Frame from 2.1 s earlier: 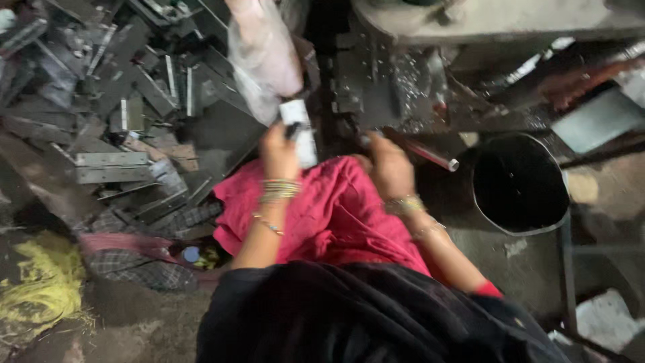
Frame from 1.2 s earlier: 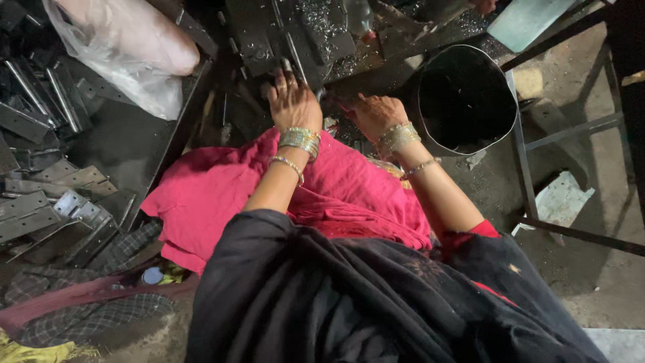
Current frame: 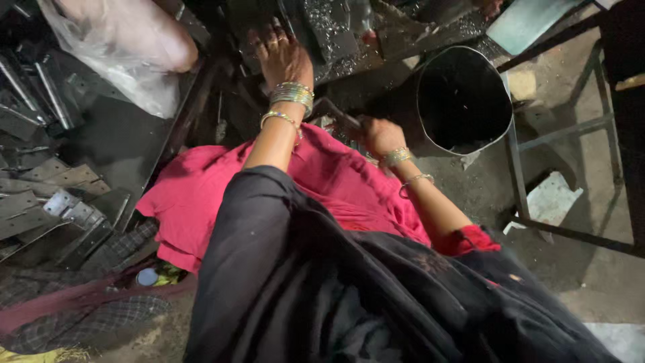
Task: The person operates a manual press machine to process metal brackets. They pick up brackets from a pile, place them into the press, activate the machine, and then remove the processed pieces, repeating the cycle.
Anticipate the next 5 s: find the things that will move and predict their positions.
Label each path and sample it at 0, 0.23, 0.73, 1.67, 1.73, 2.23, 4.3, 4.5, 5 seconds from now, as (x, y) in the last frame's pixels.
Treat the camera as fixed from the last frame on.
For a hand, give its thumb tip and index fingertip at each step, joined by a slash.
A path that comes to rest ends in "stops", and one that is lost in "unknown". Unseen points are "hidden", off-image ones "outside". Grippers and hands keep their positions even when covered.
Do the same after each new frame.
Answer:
press lever handle: (348, 120) (343, 110) (343, 109) (342, 99) (340, 100) (342, 114) (337, 107) (347, 122) (331, 80)
steel hinge bracket: (281, 25) (280, 21) (273, 5) (291, 33) (282, 37) (283, 36) hidden hidden hidden
left hand: (296, 42)/(286, 28) (291, 44)/(285, 37) (279, 13)/(272, 1) (315, 38)/(310, 39) (307, 50)/(302, 45) (305, 54)/(294, 45) unknown
right hand: (348, 128)/(364, 126) (346, 124)/(367, 126) (346, 126)/(361, 126) (340, 117)/(354, 111) (340, 116)/(357, 111) (347, 124)/(358, 118) (345, 123)/(368, 127) (350, 129)/(359, 128) (342, 81)/(358, 73)

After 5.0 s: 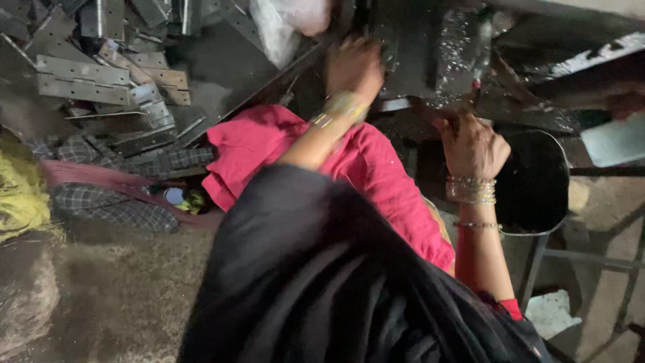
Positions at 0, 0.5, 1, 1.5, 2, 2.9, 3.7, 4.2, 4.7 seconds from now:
press lever handle: (428, 111) (431, 115) (431, 117) (422, 120) (415, 150) (412, 157) (413, 132) (417, 135) (414, 141)
steel hinge bracket: hidden hidden (231, 56) (403, 60) (397, 62) (399, 50) (398, 64) (390, 56) (398, 50)
left hand: (371, 59)/(367, 44) outside (223, 53)/(226, 38) (407, 106)/(416, 73) (401, 97)/(396, 77) (398, 61)/(399, 43) (398, 101)/(392, 76) (418, 67)/(408, 62) (404, 77)/(396, 62)
right hand: (441, 117)/(457, 117) (448, 121)/(464, 129) (441, 117)/(458, 123) (428, 128)/(446, 130) (409, 168)/(422, 172) (407, 166)/(418, 174) (411, 148)/(428, 153) (413, 145)/(429, 152) (416, 147)/(432, 156)

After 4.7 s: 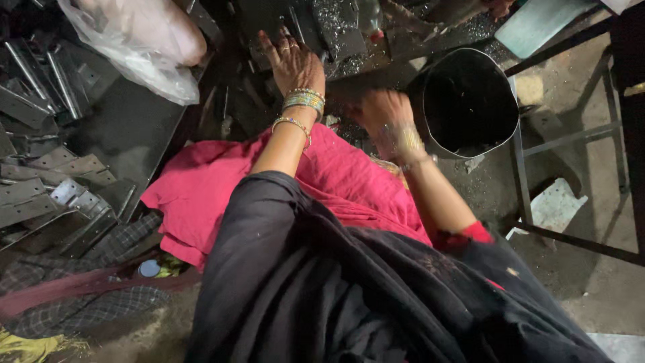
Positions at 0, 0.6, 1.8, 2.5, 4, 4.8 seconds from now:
press lever handle: (348, 109) (356, 122) (349, 113) (363, 118) (351, 115) (351, 106)
steel hinge bracket: (295, 30) (292, 24) hidden outside hidden hidden
left hand: (309, 54)/(296, 43) (312, 53)/(297, 44) (293, 34)/(287, 17) unknown
right hand: (351, 114)/(370, 115) (354, 124)/(371, 123) (358, 128)/(373, 129) (358, 129)/(373, 127) (357, 130)/(369, 119) (356, 120)/(370, 116)

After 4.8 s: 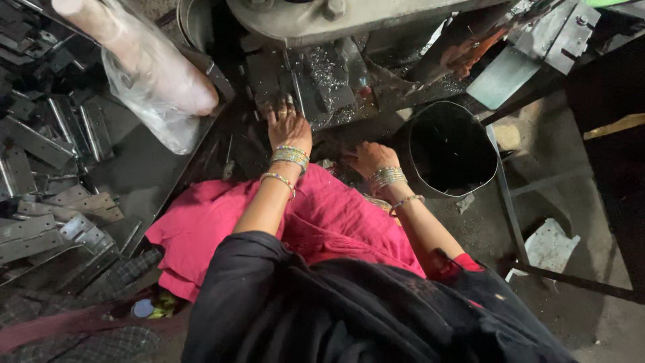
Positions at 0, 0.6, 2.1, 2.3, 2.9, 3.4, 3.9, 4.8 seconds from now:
press lever handle: (343, 151) (349, 160) (343, 157) (341, 152) (344, 159) (336, 137) (346, 159) (346, 159)
steel hinge bracket: (293, 93) (293, 85) (288, 68) (285, 63) (284, 72) (290, 86) (294, 116) (298, 86)
left hand: (301, 122)/(294, 105) (302, 109)/(295, 102) (292, 76)/(286, 60) (294, 81)/(288, 74) (291, 87)/(284, 72) (307, 121)/(291, 104) (319, 75)/(314, 66) (311, 110)/(303, 96)
right hand: (348, 163)/(360, 160) (346, 170)/(358, 171) (349, 165)/(363, 167) (350, 165)/(366, 165) (346, 168)/(365, 171) (339, 150)/(358, 145) (342, 164)/(360, 165) (344, 169)/(358, 167)

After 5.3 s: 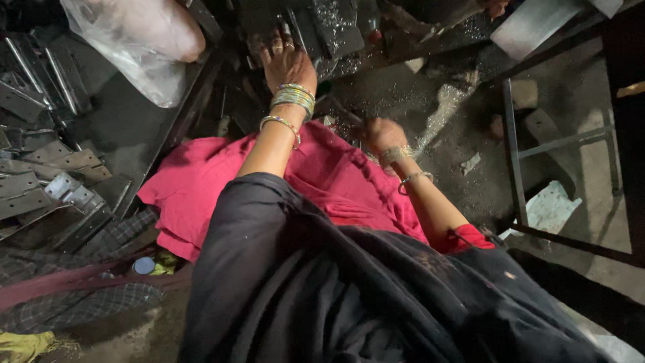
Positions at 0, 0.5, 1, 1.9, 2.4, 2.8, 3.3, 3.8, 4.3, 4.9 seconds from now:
press lever handle: (352, 118) (351, 115) (352, 117) (353, 120) (350, 118) (353, 120) (361, 114) (360, 112) (354, 106) (355, 105)
steel hinge bracket: (294, 32) (298, 37) (300, 48) (292, 27) (289, 16) (286, 0) outside stops
steel hinge bracket: hidden hidden hidden hidden hidden hidden hidden hidden (24, 59) (99, 101)
left hand: (306, 53)/(300, 40) (312, 71)/(299, 39) (311, 68)/(300, 45) (307, 55)/(297, 39) (297, 31)/(292, 13) unknown
right hand: (350, 123)/(364, 121) (350, 123)/(368, 122) (354, 131)/(367, 125) (351, 129)/(363, 128) (349, 129)/(365, 136) (354, 133)/(369, 141) (356, 124)/(372, 124) (357, 124)/(376, 121) (359, 121)/(375, 119) (353, 118)/(367, 103)

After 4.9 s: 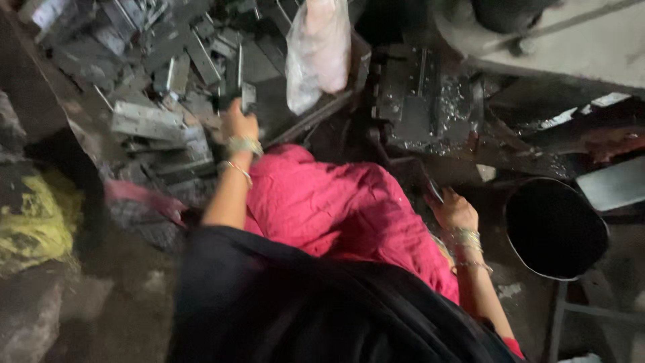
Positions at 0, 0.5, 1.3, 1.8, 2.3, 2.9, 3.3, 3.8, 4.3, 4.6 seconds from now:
press lever handle: (432, 188) (426, 190) (424, 191) (424, 197) (426, 190) (425, 193) (424, 194) (424, 190) (412, 177) (414, 164)
steel hinge bracket: (247, 98) (399, 107) (409, 111) (410, 114) (411, 108) (411, 111) (412, 105) (410, 92) (398, 116) (392, 129)
left hand: (249, 109)/(239, 94) (381, 124)/(392, 108) (416, 133)/(406, 125) (409, 142)/(404, 129) (413, 128)/(408, 117) (416, 129)/(411, 120) (411, 126)/(409, 112) (406, 105)/(404, 98) (389, 115)/(388, 110) (378, 148)/(378, 139)
right hand: (426, 197)/(443, 191) (422, 200)/(436, 203) (421, 200)/(436, 206) (424, 203)/(432, 208) (423, 203)/(435, 210) (421, 199)/(436, 204) (422, 205)/(432, 207) (424, 194)/(436, 204) (412, 191)/(418, 199) (417, 165)/(422, 172)

